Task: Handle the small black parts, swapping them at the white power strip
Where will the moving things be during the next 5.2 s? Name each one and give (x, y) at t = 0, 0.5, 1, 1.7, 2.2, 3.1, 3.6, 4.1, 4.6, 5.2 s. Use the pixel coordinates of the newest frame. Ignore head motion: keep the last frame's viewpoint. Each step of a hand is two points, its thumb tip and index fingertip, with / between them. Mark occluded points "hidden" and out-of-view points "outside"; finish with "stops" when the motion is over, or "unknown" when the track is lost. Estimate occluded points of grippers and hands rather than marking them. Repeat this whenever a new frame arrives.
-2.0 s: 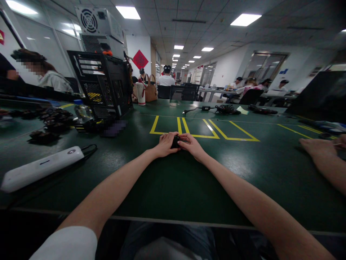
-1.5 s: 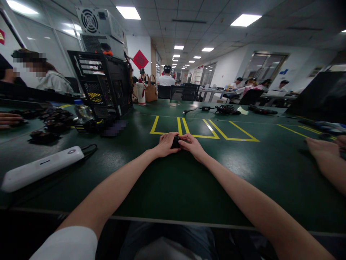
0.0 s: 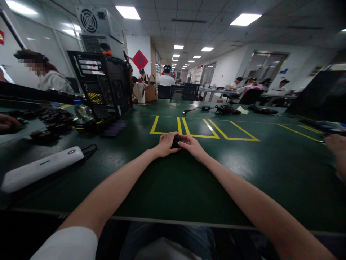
left hand: (180, 150)/(180, 135) (179, 149)/(180, 135) (179, 149)/(180, 135) (179, 149)/(180, 135) (179, 149)/(179, 135) (179, 149)/(180, 135) (179, 149)/(180, 135) (180, 150)/(179, 135) (179, 150)/(179, 135) (176, 144)/(173, 132)

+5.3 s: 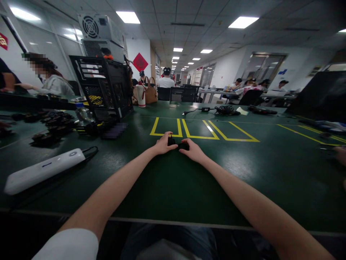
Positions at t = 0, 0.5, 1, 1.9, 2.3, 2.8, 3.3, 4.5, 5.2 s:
black mouse-like body: (171, 141) (173, 176) (163, 245) (74, 187) (123, 174) (177, 139) stops
flat black plastic part: (184, 146) (189, 183) (188, 246) (253, 197) (237, 191) hidden hidden hidden hidden
left hand: (177, 146)/(173, 133) (179, 190)/(181, 161) outside/(183, 226) (79, 188)/(88, 169) (127, 180)/(132, 162) (179, 146)/(181, 132) stops
right hand: (180, 150)/(181, 142) (186, 193)/(182, 171) outside/(173, 207) (248, 191)/(249, 184) (228, 188)/(227, 182) (180, 137)/(179, 136) (180, 140)/(179, 137) stops

